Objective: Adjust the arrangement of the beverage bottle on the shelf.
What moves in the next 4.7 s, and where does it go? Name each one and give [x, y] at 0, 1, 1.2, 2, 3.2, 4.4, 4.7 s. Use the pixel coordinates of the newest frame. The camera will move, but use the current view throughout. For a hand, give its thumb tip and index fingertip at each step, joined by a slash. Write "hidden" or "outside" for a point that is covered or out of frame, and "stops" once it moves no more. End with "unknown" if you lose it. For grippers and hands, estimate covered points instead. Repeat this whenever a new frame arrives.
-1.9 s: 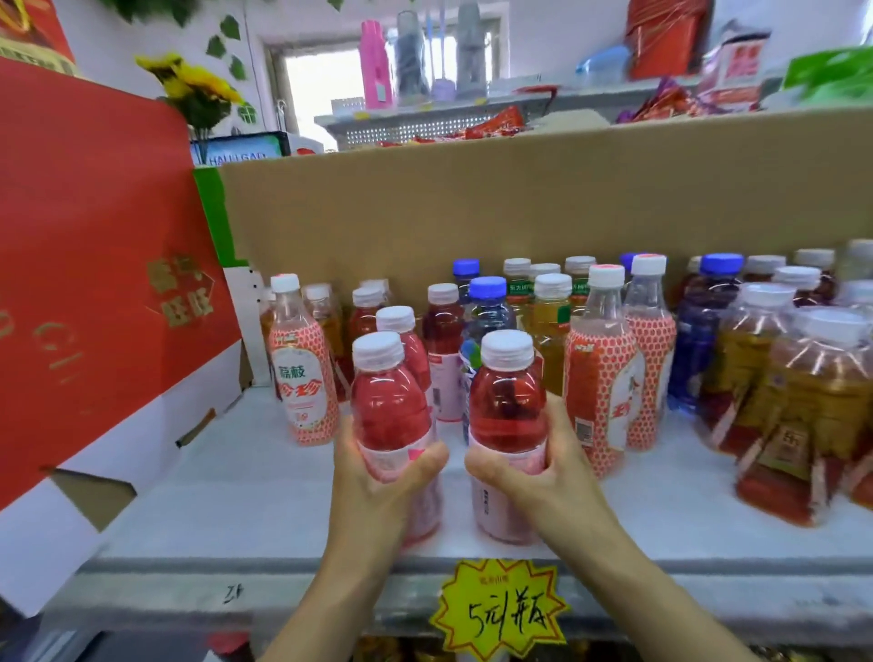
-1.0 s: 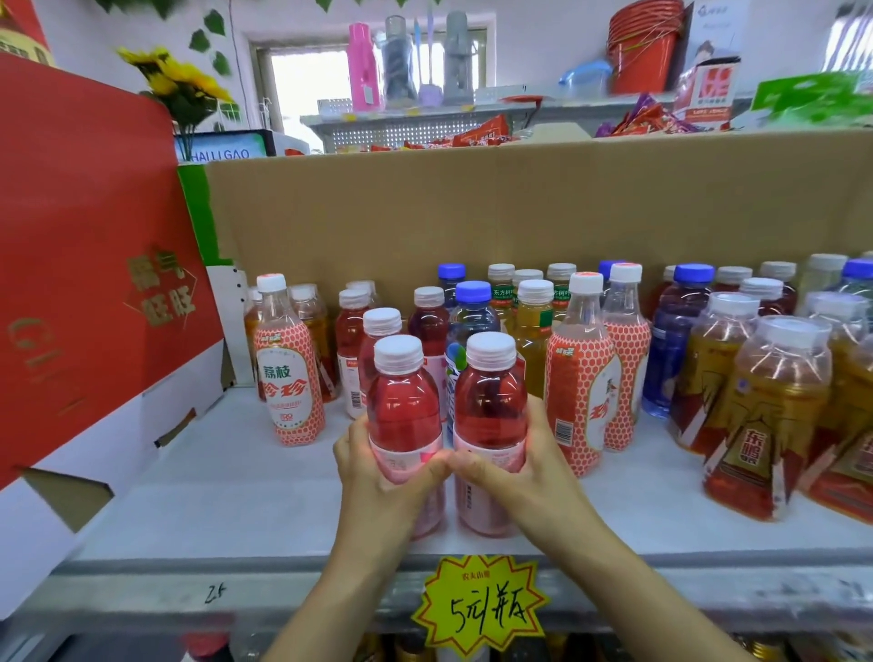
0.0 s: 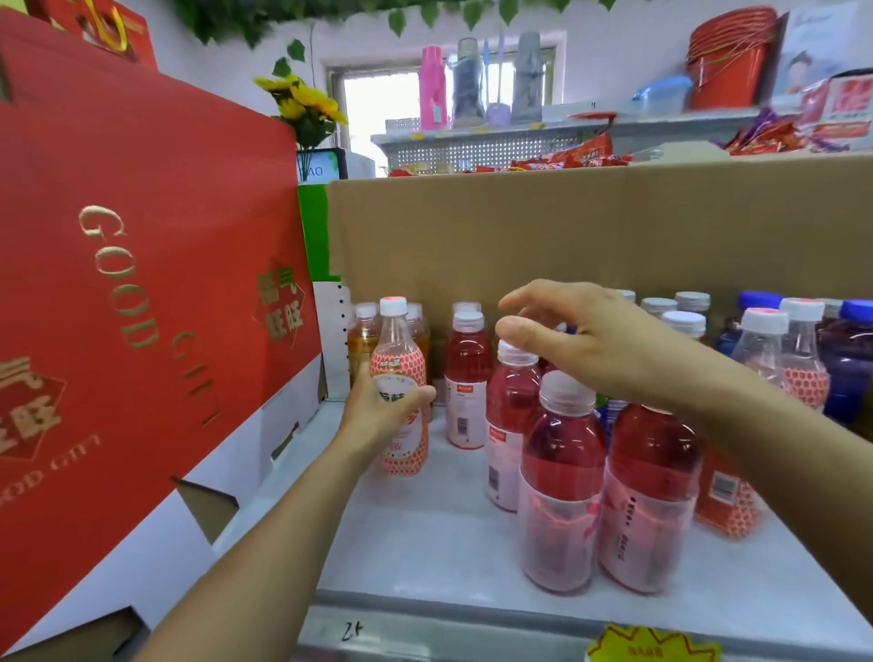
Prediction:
red-dotted lychee soda bottle: [398, 388] [491, 501] [563, 511] outside outside outside outside
red-dotted lychee soda bottle: [743, 430] [743, 430] [746, 426] outside hidden hidden outside
left hand: [436, 388]/[393, 364] [552, 510]/[503, 447] [632, 518]/[566, 458] outside outside unknown
right hand: [500, 321]/[492, 313] [750, 420]/[808, 381] [714, 438]/[790, 401] outside outside unknown

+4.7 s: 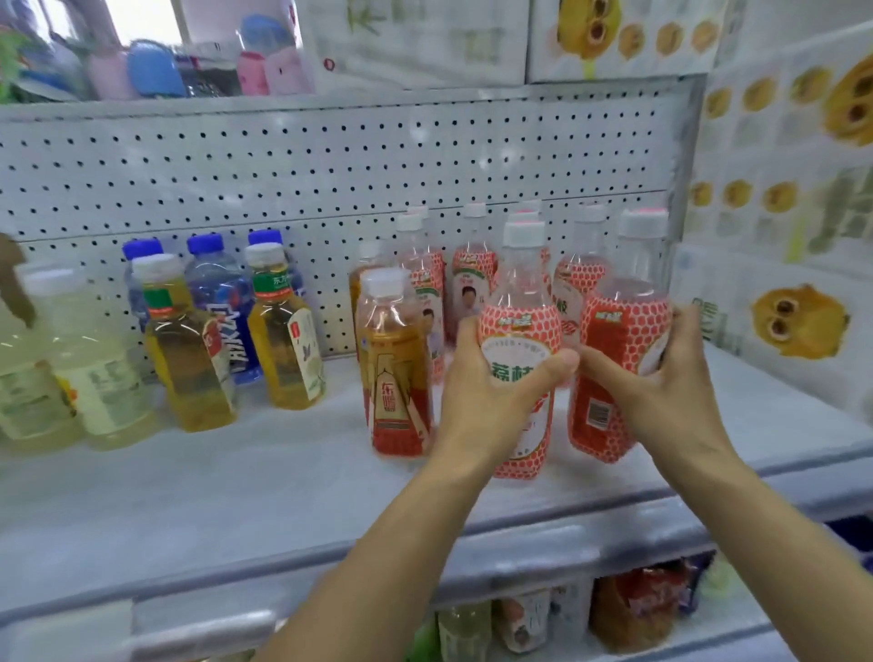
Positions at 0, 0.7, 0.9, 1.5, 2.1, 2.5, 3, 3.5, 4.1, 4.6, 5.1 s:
red-dotted lychee soda bottle: [518, 351] [524, 316] [522, 321] [522, 321] [522, 321] [522, 321] [522, 321] [522, 321] hidden hidden hidden
red-dotted lychee soda bottle: [621, 341] [594, 308] [588, 304] [588, 304] [588, 304] [588, 304] [588, 304] [588, 304] hidden hidden hidden
gold and red energy drink bottle: [396, 364] [396, 364] [396, 364] [295, 368] [279, 371] [280, 372] [267, 391] [206, 411] outside hidden hidden
gold and red energy drink bottle: [368, 293] [368, 293] [368, 293] [368, 293] [368, 293] [360, 308] [369, 364] [336, 389] hidden hidden hidden
left hand: [581, 353]/[520, 311] [573, 344]/[489, 296] [496, 352]/[406, 297] [336, 355]/[264, 316] [315, 365]/[250, 322] [312, 365]/[258, 327] [306, 379]/[237, 349] [247, 377]/[162, 327] outside unknown
right hand: [573, 342]/[633, 310] [563, 320]/[605, 289] [589, 295]/[639, 256] [374, 252]/[385, 215] [400, 234]/[408, 203] [343, 259]/[351, 236] [330, 352]/[372, 301] [294, 364]/[326, 310] outside unknown

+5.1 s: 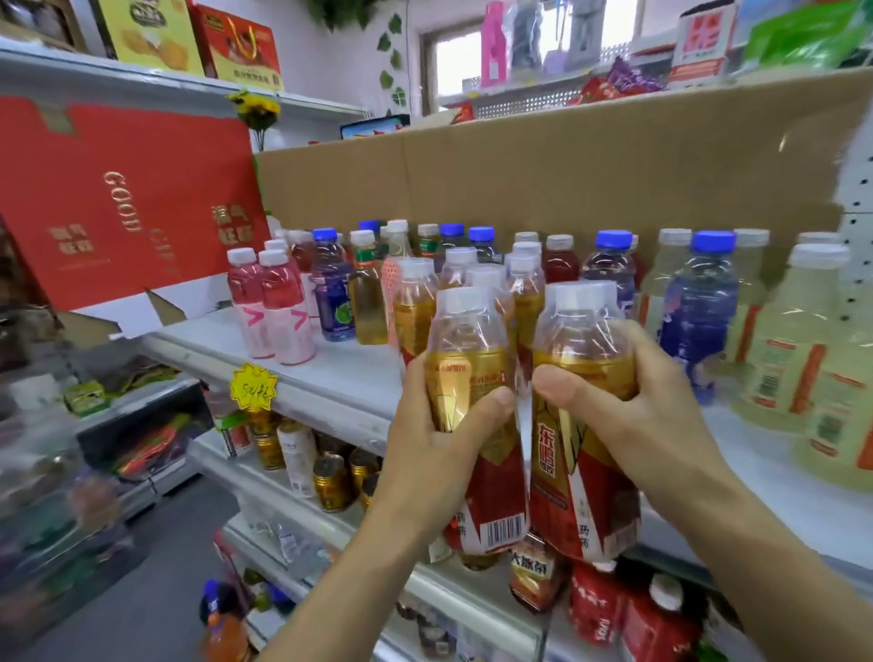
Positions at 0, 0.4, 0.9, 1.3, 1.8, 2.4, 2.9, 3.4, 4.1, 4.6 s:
gold and red energy drink bottle: [476, 423] [326, 379] [236, 359] [212, 336] [207, 312] [330, 300] [383, 317] stops
gold and red energy drink bottle: [584, 423] [373, 376] [240, 352] [222, 311] [272, 302] [336, 325] [456, 339] [518, 351] [535, 358] [534, 345]
left hand: [509, 393]/[476, 349] [332, 354]/[318, 319] [221, 331]/[233, 295] [192, 310]/[206, 290] [191, 291]/[197, 266] [319, 292]/[316, 253] [382, 314]/[368, 273] [410, 324]/[371, 257] [387, 327]/[358, 258] [555, 352]/[562, 278]
right hand: [544, 384]/[562, 332] [336, 342]/[370, 306] [209, 320]/[255, 295] [199, 288]/[235, 263] [246, 283]/[281, 264] [311, 302]/[346, 275] [411, 298]/[486, 287] [484, 316]/[542, 296] [498, 329]/[562, 303] [606, 333]/[599, 349]

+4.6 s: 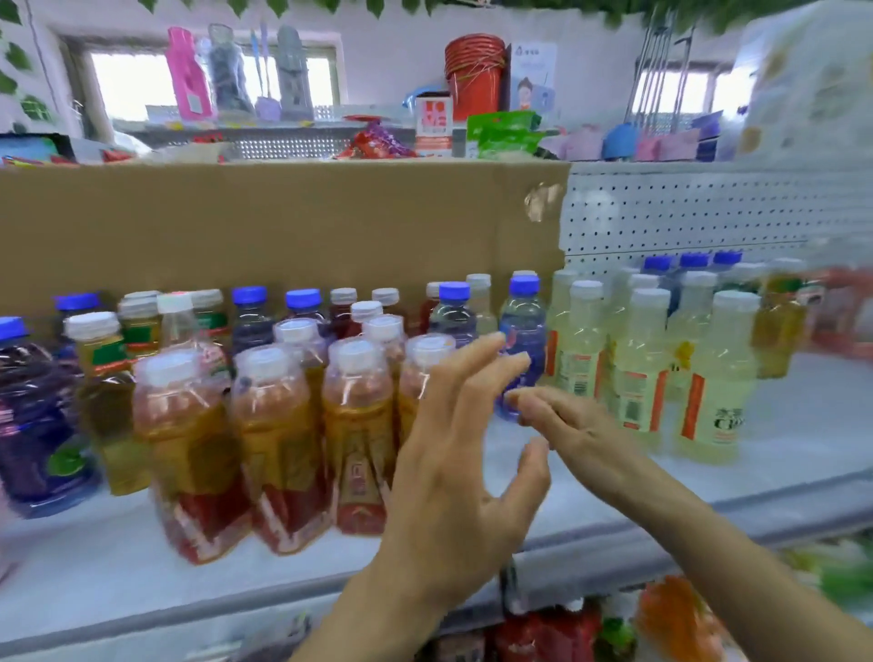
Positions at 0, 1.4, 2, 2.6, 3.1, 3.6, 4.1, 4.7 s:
blue drink bottle with lime label: [453, 321] [537, 382] [724, 449] outside [850, 351] [846, 336] stops
blue drink bottle with peach label: [522, 334] [597, 398] [842, 456] outside outside outside stops
yellow tea bottle with green neck band: hidden [751, 312] [751, 312] [751, 312] [751, 312] [751, 312] [755, 339] [782, 356]
yellow tea bottle with green neck band: hidden [781, 318] [781, 318] [781, 318] [781, 318] [781, 318] [794, 269] [815, 292]
left hand: [535, 438]/[516, 355] [565, 317]/[533, 313] [790, 345]/[745, 339] outside outside/[863, 284] [794, 261]/[750, 251] [776, 274]/[751, 269] [801, 282]/[783, 274]
right hand: [522, 393]/[500, 406] [587, 322]/[581, 325] outside/[841, 340] outside outside outside [806, 263]/[776, 248] [802, 267]/[778, 263]

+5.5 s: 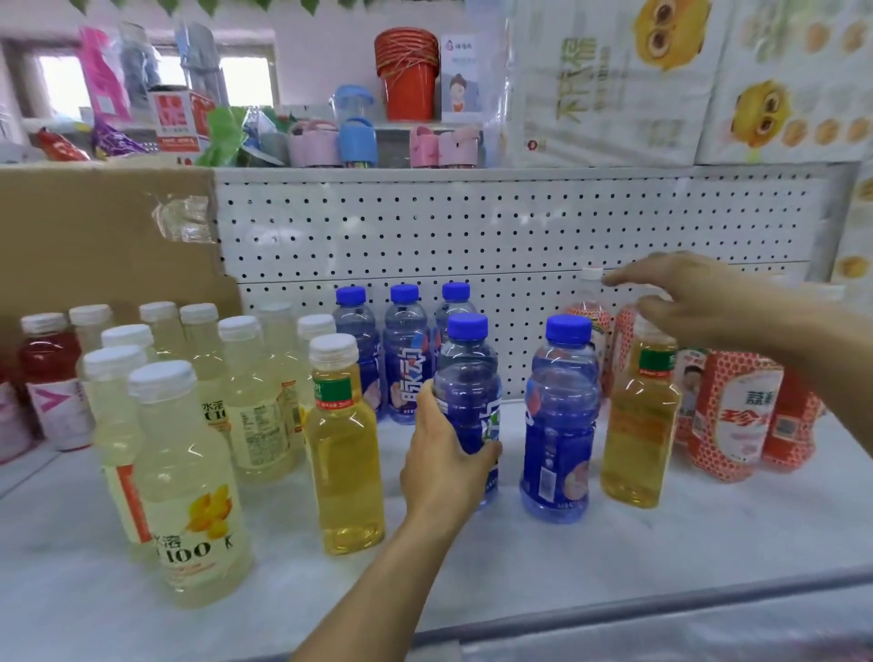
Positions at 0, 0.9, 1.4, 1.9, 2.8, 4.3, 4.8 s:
blue drink bottle with lime label: [467, 410] [400, 380] [400, 380] [400, 380] [400, 380] hidden hidden
blue drink bottle with peach label: [561, 419] [470, 382] [470, 385] [470, 385] [470, 385] hidden hidden
yellow tea bottle with green neck band: [344, 445] [344, 445] [343, 437] [398, 460] [183, 598] outside outside
yellow tea bottle with green neck band: [641, 414] [641, 414] [642, 413] [523, 463] [292, 569] outside outside
left hand: [499, 442]/[437, 376] [473, 464]/[440, 397] [406, 446]/[313, 392] [446, 479]/[386, 430] [198, 617]/[171, 518] unknown
right hand: [635, 300]/[598, 277] [444, 386]/[482, 336] [596, 417]/[674, 375] [482, 489]/[512, 439] [230, 624]/[297, 514] unknown

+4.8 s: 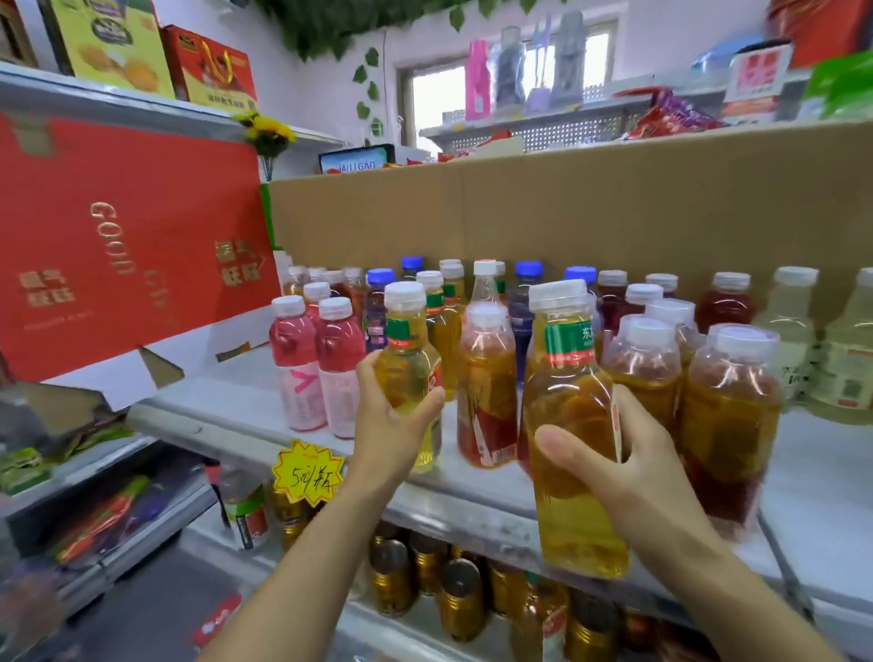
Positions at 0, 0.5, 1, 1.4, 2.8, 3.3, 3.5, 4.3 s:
pink vitamin water bottle: [342, 369] [342, 369] [342, 369] [342, 369] [341, 361] [364, 375] [365, 376] [375, 384]
yellow tea bottle with green neck band: [409, 378] [427, 351] stops
yellow tea bottle with green neck band: [574, 431] [463, 411] [411, 374] [425, 375] [387, 355] stops
left hand: [445, 387]/[403, 351] [419, 401]/[371, 342] [367, 371]/[271, 318] [354, 369]/[267, 309] [305, 369]/[290, 319] [287, 368]/[282, 318] [272, 344]/[283, 310] [332, 275]/[342, 264]
right hand: [551, 441]/[561, 401] [425, 413]/[474, 403] [371, 376]/[424, 352] [388, 386]/[446, 347] [293, 345]/[327, 302] [302, 352]/[330, 324] [295, 348]/[334, 317] [349, 267]/[352, 258]

